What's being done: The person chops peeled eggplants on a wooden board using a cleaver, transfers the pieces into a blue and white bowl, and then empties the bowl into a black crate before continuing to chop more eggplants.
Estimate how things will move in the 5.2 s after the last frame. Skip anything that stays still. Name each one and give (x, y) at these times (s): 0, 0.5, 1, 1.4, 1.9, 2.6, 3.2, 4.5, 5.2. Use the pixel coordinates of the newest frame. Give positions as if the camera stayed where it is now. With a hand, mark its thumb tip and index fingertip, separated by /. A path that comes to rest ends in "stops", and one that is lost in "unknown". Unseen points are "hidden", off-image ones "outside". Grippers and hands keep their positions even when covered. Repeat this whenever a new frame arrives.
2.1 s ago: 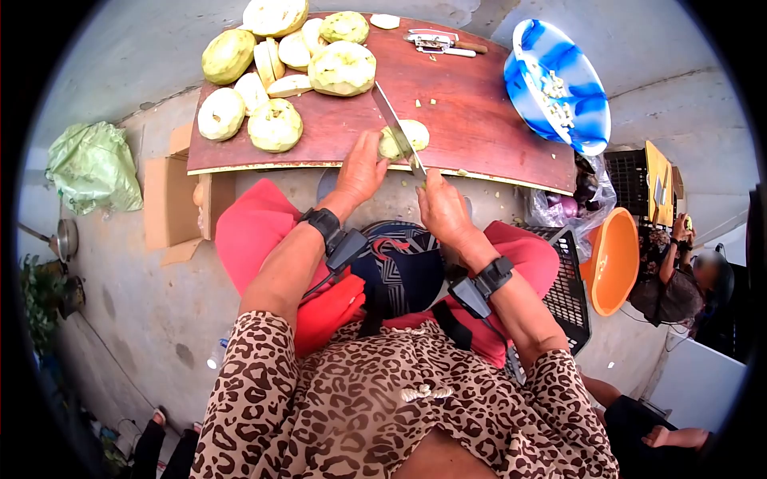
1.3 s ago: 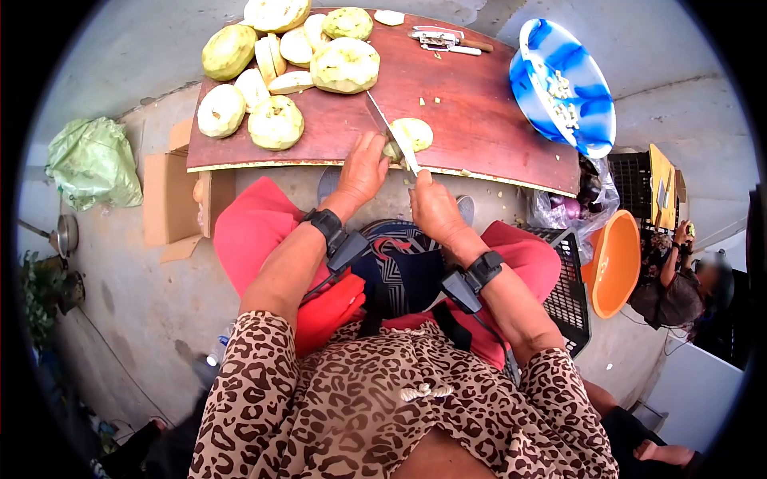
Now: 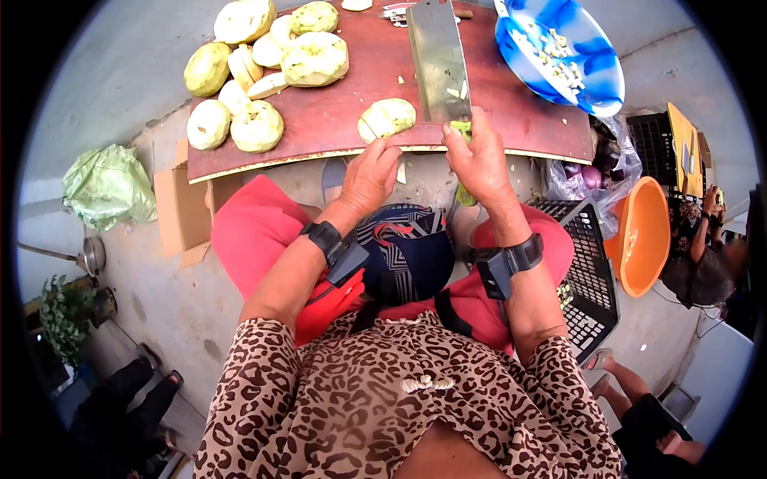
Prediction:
cleaver with green handle: (440, 66) (445, 100) (456, 101) (450, 92) (450, 92) (450, 92) (450, 92) (450, 92) (457, 100)
thin eggplant strip: (401, 174) (401, 174) (401, 174) (401, 174) (394, 179) (378, 190) (403, 108) hidden hidden
left hand: (394, 164)/(398, 152) (356, 114)/(357, 98) (330, 128)/(331, 105) (324, 142)/(330, 109) (309, 143)/(317, 108) (322, 148)/(322, 120) (338, 144)/(340, 132) (360, 128)/(397, 102) (381, 126)/(420, 117)
right hand: (445, 130)/(454, 126) (447, 133)/(449, 133) (489, 129)/(502, 126) (394, 196)/(401, 193) (400, 187)/(407, 183) (388, 193)/(382, 196) (410, 114)/(415, 117) (451, 116)/(461, 111) (472, 141)/(488, 125)

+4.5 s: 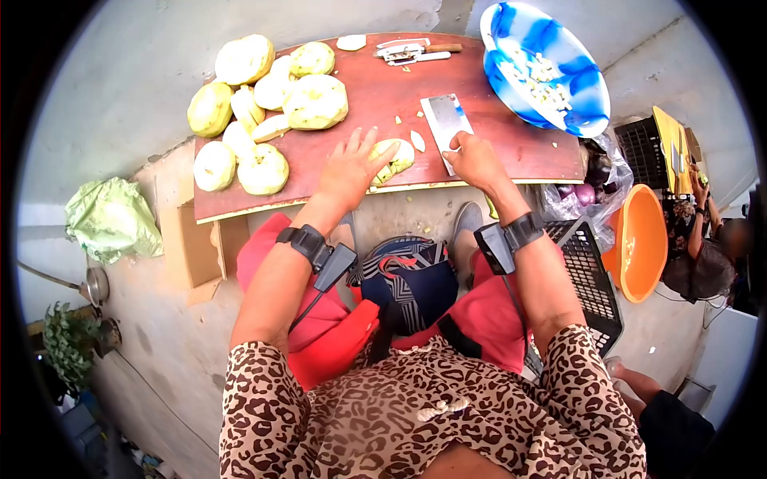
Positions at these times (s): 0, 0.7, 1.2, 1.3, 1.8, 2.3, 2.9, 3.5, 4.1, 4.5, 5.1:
cleaver with green handle: (448, 126) (451, 136) (451, 137) (450, 132) (451, 127) (418, 134) (404, 149) (406, 145) (431, 122) (432, 136) (432, 139)
stack of peeled eggplant slices: (392, 158) (392, 156) (381, 153) (379, 151) (379, 148) (377, 150) (392, 155) (391, 156) stops
left hand: (362, 171)/(395, 144) (381, 167)/(417, 156) (368, 181)/(396, 136) (376, 183)/(390, 133) (394, 177)/(373, 116) (384, 184)/(359, 119) (400, 183)/(373, 135) (403, 184)/(369, 125) (401, 180)/(376, 130) (398, 175)/(385, 135) (391, 174)/(376, 134)
right hand: (447, 154)/(456, 148) (468, 175)/(482, 158) (473, 185)/(484, 170) (473, 183)/(479, 175) (478, 176)/(487, 167) (447, 188)/(453, 178) (435, 203)/(439, 190) (432, 193)/(441, 186) (447, 176)/(459, 172) (449, 185)/(460, 179) (450, 187)/(459, 181)

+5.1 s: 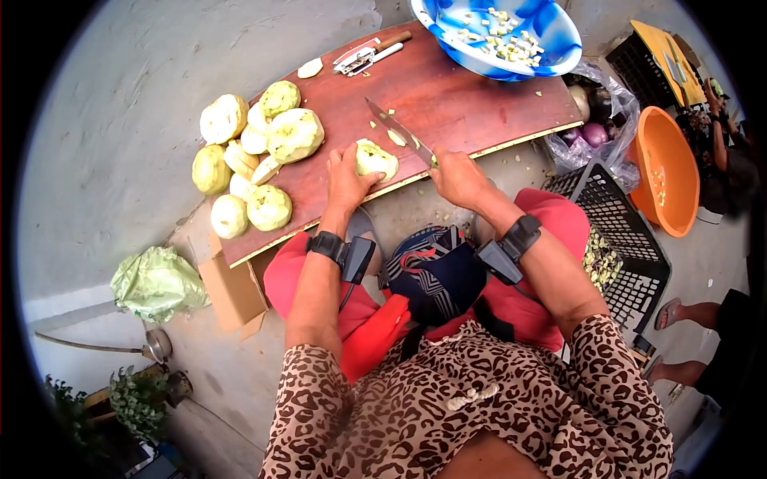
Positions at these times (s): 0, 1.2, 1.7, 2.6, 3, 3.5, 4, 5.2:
cleaver with green handle: (401, 133) (396, 142) (393, 150) (376, 158) (376, 154) (377, 152) (374, 151) (367, 161)
left hand: (381, 177)/(356, 145) (374, 182)/(360, 160) (390, 183)/(353, 147) (384, 184)/(355, 146) (383, 185)/(362, 146) (382, 184)/(361, 146) (382, 188)/(362, 150) (379, 185)/(352, 152)
right hand: (433, 172)/(441, 163) (434, 180)/(442, 169) (431, 185)/(437, 175) (423, 195)/(429, 185) (424, 190)/(427, 181) (420, 191)/(427, 182) (417, 187)/(424, 178) (413, 196)/(419, 187)

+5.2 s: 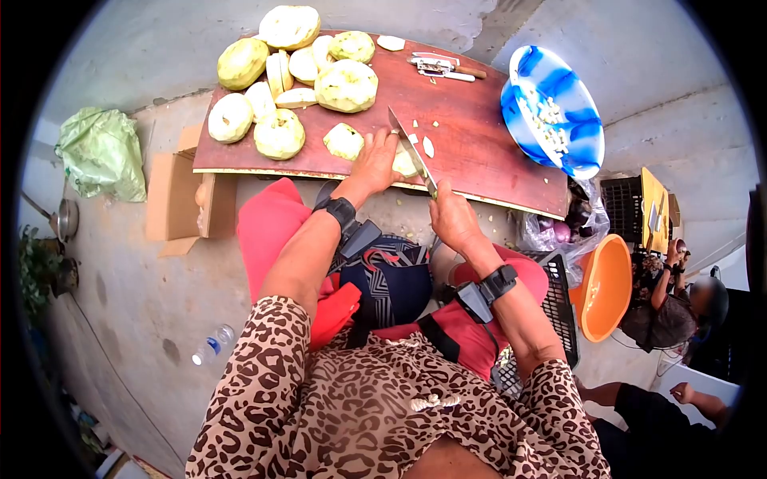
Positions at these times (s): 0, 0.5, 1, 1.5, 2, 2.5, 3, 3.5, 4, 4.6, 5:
cleaver with green handle: (412, 151) (406, 144) (406, 141) (401, 148) (406, 138) (395, 150) (398, 143) (428, 132) (420, 132) (458, 146) (460, 168)
left hand: (398, 177)/(395, 135) (399, 178)/(397, 139) (396, 176)/(391, 138) (396, 175)/(390, 143) (394, 176)/(388, 141) (392, 174)/(385, 147) (392, 175)/(386, 147) (388, 171)/(378, 150) (378, 110)/(422, 122) (381, 103)/(388, 110) (418, 141)/(405, 119)
right hand: (434, 203)/(442, 198) (426, 196)/(432, 190) (426, 195)/(437, 188) (425, 198)/(431, 191) (421, 190)/(432, 182) (420, 203)/(429, 194) (414, 192)/(423, 180) (433, 189)/(444, 182) (440, 173)/(433, 177) (459, 184)/(459, 186) (454, 211)/(458, 208)

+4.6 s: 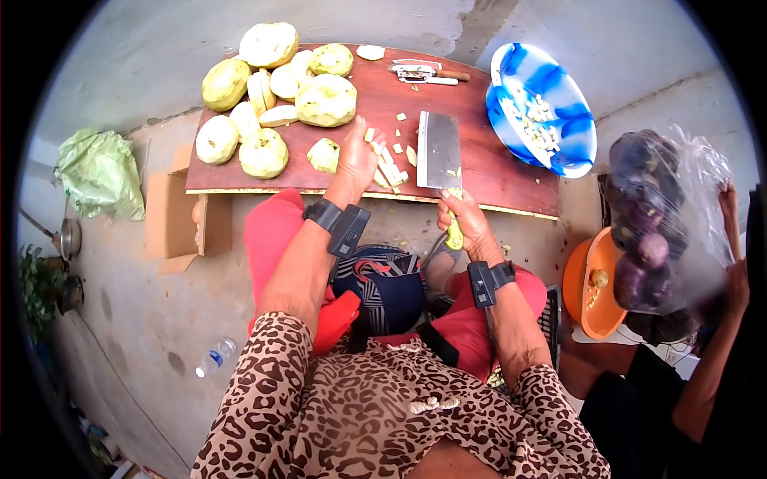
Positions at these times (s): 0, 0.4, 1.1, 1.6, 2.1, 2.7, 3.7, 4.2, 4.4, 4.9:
cleaver with green handle: (440, 153) (446, 175) (396, 168) (402, 157) (493, 90) (582, 124) (592, 121) (602, 124) (597, 119) (599, 104)
stack of peeled eggplant slices: (385, 165) (395, 169) (389, 150) (398, 135) (492, 54) (584, 110) (566, 131) hidden hidden hidden
small eggplant wedge: (411, 156) (411, 156) (395, 141) (405, 123) (486, 43) (586, 103) (551, 86) (567, 110) (572, 120) (506, 100)
left hand: (361, 116)/(371, 121) (400, 151)/(387, 130) (405, 162)/(383, 135) (414, 149)/(392, 117) (498, 76)/(477, 31) (585, 120)/(581, 99) (558, 86)/(559, 94) (545, 105)/(545, 114) (574, 115)/(573, 125) (514, 102)/(512, 105)
right hand: (443, 192)/(444, 193) (441, 219)/(446, 215) (384, 214)/(392, 206) (390, 212)/(394, 200) (469, 155)/(468, 141) (561, 150)/(562, 145) (569, 155)/(579, 156) (578, 149)/(584, 148) (574, 144)/(581, 143) (574, 138)/(579, 138)

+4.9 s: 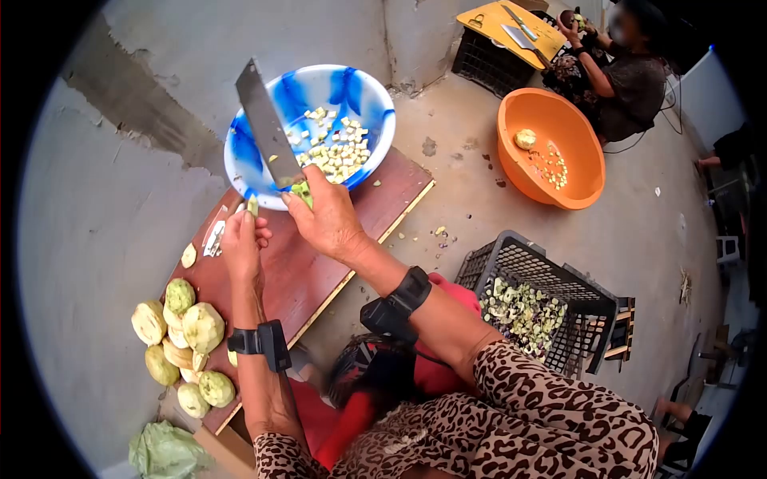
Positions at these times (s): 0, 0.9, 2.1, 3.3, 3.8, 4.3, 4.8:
cleaver with green handle: (268, 127) (258, 317) (245, 278) (242, 215) (291, 163) (237, 265) (252, 300)
peeled eggplant end slice: (234, 356) (234, 356) (234, 356) (234, 356) (234, 356) (240, 352) (269, 319)
small eggplant wedge: (253, 206) (274, 308) hidden hidden hidden hidden hidden
left hand: (249, 215)/(254, 212) (276, 315)/(268, 314) (278, 309)/(274, 302) (221, 207)/(205, 190) (269, 250)/(248, 239) (251, 352)/(222, 361) (284, 327)/(252, 318)
right hand: (290, 196)/(299, 179) (300, 335)/(302, 322) (285, 310)/(288, 299) (273, 285)/(281, 268) (312, 221)/(318, 212) (282, 303)/(284, 291) (298, 320)/(299, 308)

